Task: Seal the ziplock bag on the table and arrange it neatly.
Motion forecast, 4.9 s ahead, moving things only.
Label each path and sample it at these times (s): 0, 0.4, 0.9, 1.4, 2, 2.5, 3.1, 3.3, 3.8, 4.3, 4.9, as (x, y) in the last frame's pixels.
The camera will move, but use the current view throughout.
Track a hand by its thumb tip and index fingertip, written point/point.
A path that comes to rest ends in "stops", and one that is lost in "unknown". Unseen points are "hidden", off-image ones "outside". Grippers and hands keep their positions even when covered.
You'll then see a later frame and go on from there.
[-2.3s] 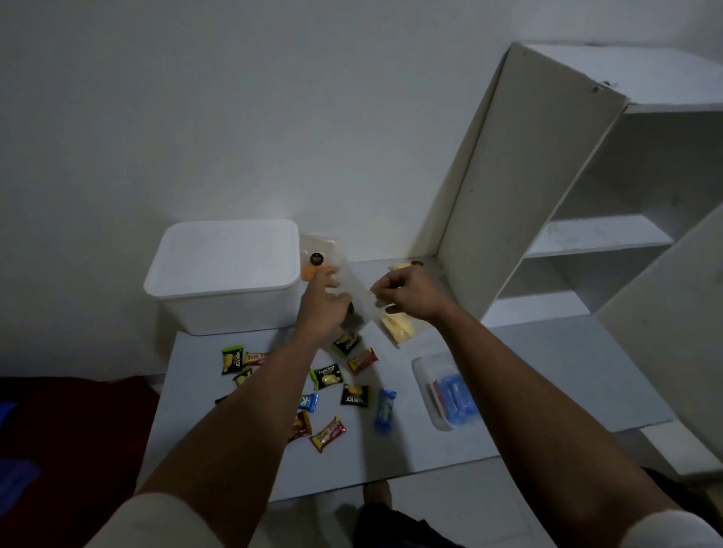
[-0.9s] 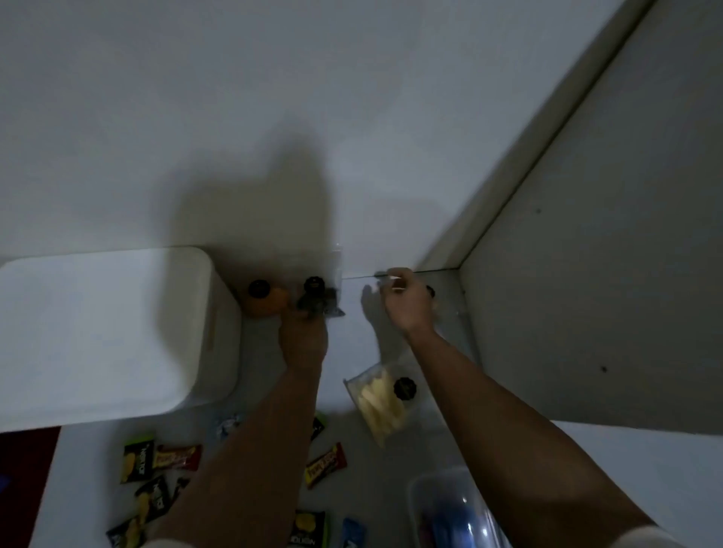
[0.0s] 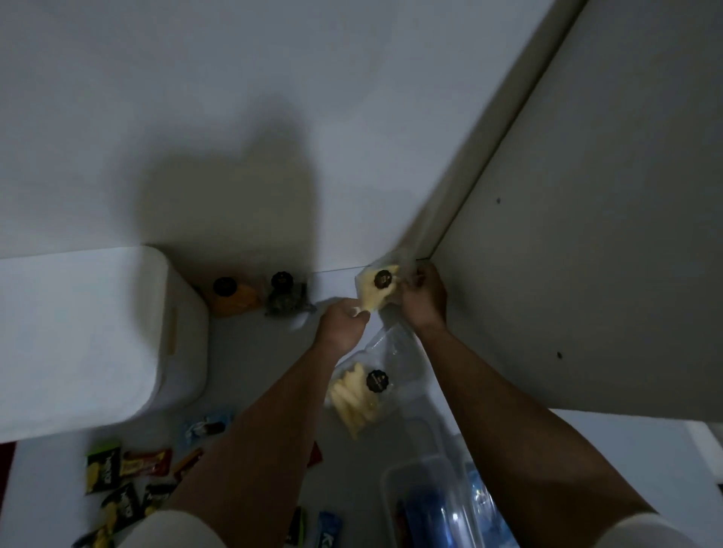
small ziplock bag of yellow sticks: (381, 284) (320, 376) outside outside outside outside outside outside outside outside outside
left hand: (366, 316)/(362, 310) (314, 319)/(315, 341) outside outside outside outside outside outside outside outside outside
right hand: (399, 280)/(407, 279) (326, 333)/(323, 340) (215, 512)/(233, 507) outside outside outside outside outside outside outside outside

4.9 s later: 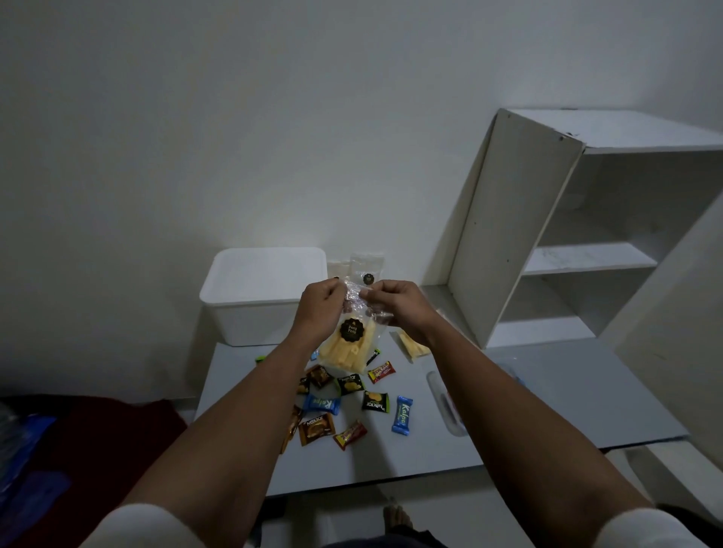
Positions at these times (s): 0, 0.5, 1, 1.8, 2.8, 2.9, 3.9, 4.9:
small ziplock bag of yellow sticks: (351, 330) (363, 328) (407, 311) (443, 297) (447, 284) (447, 287) (442, 297) (452, 278)
left hand: (339, 286)/(345, 306) (370, 288)/(369, 298) (413, 273)/(415, 282) (435, 263)/(437, 271) (435, 255)/(443, 271) (433, 255)/(443, 270) (440, 259)/(447, 274) (451, 247)/(450, 265)
right hand: (362, 294)/(364, 301) (386, 300)/(384, 303) (424, 282)/(429, 290) (453, 267)/(454, 273) (449, 264)/(441, 263) (451, 266)/(441, 263) (452, 269)/(449, 277) (455, 260)/(455, 263)

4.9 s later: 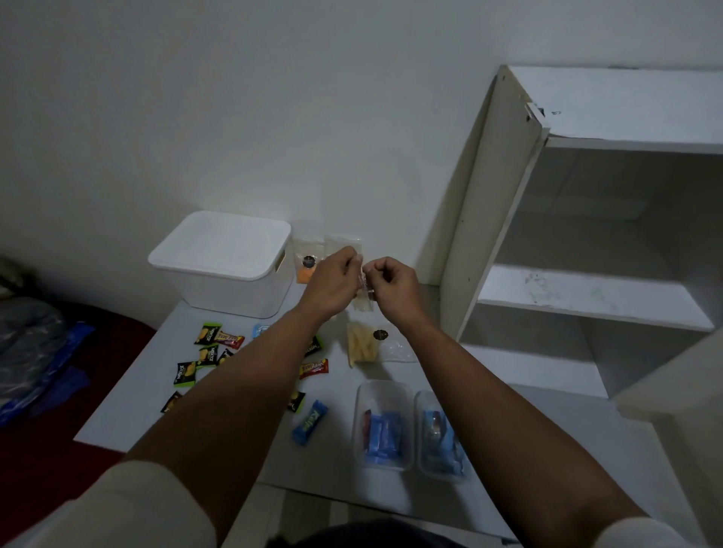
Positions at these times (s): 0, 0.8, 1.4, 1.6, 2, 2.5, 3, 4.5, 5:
small ziplock bag of yellow sticks: (361, 292) (362, 289) (368, 267) stops
large ziplock bag of yellow sticks: (377, 340) (377, 340) (377, 340) (377, 340) (377, 340) (378, 339) (379, 317) (281, 343) (232, 362)
left hand: (357, 254)/(355, 275) (365, 262)/(362, 274) (367, 280)/(362, 276) (364, 281)/(357, 285) (356, 275)/(352, 282) (370, 334)/(351, 326) (343, 324)/(346, 320) (271, 317)/(261, 339) (219, 345)/(208, 346)
right hand: (368, 270)/(364, 274) (370, 273)/(365, 278) (384, 260)/(378, 261) (381, 262)/(376, 261) (381, 266)/(383, 260) (401, 334)/(413, 339) (407, 303)/(407, 305) (311, 314)/(307, 310) (255, 317)/(253, 322)

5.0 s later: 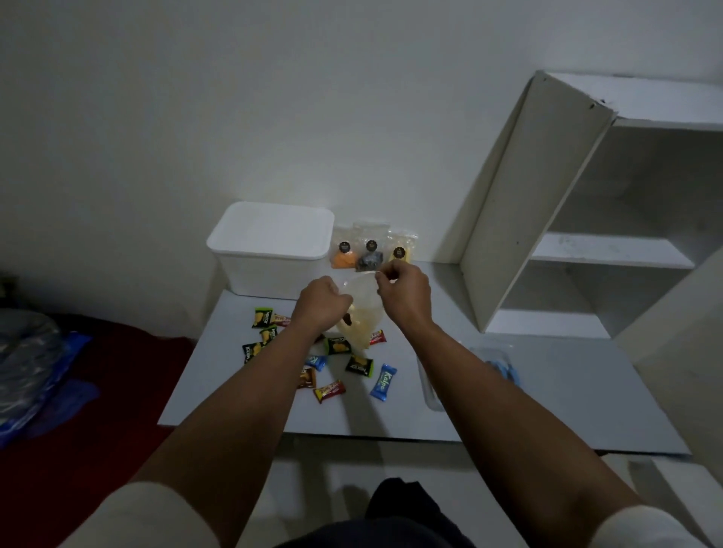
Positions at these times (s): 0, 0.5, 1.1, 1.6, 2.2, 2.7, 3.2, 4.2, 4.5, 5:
large ziplock bag of yellow sticks: (359, 313) (342, 331) (343, 316) (339, 321) (347, 320) (343, 316) (347, 308) (348, 309) (350, 311) (353, 319)
left hand: (349, 299)/(339, 300) (336, 276)/(341, 284) (340, 272)/(339, 284) (336, 266)/(340, 280) (341, 274)/(349, 283) (345, 268)/(347, 281) (347, 261)/(350, 265) (332, 260)/(341, 264) (334, 261)/(344, 268) (353, 270)/(360, 275)
right hand: (379, 272)/(376, 277) (362, 280)/(357, 290) (358, 286)/(360, 288) (361, 284)/(367, 288) (359, 284)/(366, 290) (366, 281)/(369, 283) (375, 273)/(379, 277) (385, 267)/(386, 273) (383, 272)/(382, 277) (372, 280)/(372, 286)

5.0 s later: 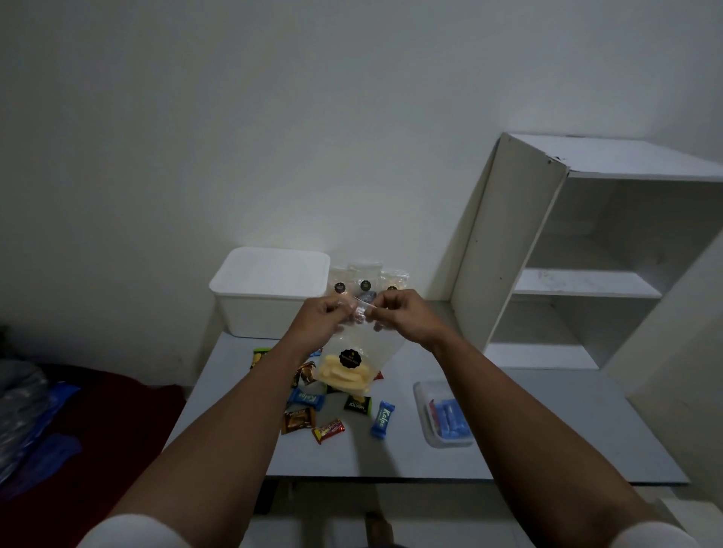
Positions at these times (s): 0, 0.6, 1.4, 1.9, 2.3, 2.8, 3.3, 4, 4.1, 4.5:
large ziplock bag of yellow sticks: (354, 351) (370, 364) (383, 343) (379, 338) (387, 319) (410, 291) (417, 285) (419, 295) (419, 294) (418, 289)
left hand: (352, 305)/(358, 310) (362, 302)/(363, 321) (366, 301)/(378, 308) (369, 305)/(372, 315) (388, 304)/(388, 311) (406, 278)/(407, 285) (419, 280)/(418, 285) (419, 294)/(405, 298) stops
right hand: (370, 314)/(370, 320) (379, 315)/(386, 324) (377, 300)/(371, 312) (385, 309)/(380, 314) (397, 297)/(393, 299) (413, 279)/(414, 275) (424, 281)/(420, 282) (431, 285)/(427, 287) (431, 285)/(430, 286) (422, 292)/(436, 293)

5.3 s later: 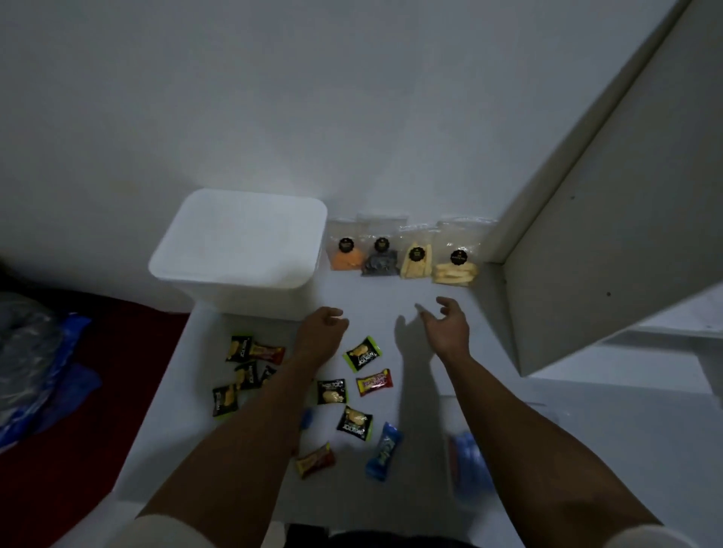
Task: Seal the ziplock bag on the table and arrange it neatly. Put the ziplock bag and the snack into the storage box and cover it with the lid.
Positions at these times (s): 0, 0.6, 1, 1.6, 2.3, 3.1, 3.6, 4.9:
white storage box lid: (242, 238) (242, 238) (244, 236) (229, 212) (352, 246) (436, 320) (435, 323) (436, 313)
left hand: (345, 320)/(343, 316) (184, 257)/(167, 237) (154, 268)/(161, 260) (138, 219)/(139, 212) (266, 259)/(271, 228) (394, 342)/(371, 319) (392, 371)/(371, 337) (353, 244)/(339, 238)
right hand: (419, 310)/(435, 301) (302, 268)/(328, 261) (288, 278)/(305, 270) (284, 240)/(286, 241) (429, 310)/(429, 299) (502, 365)/(499, 358) (493, 368)/(490, 363) (376, 247)/(396, 247)

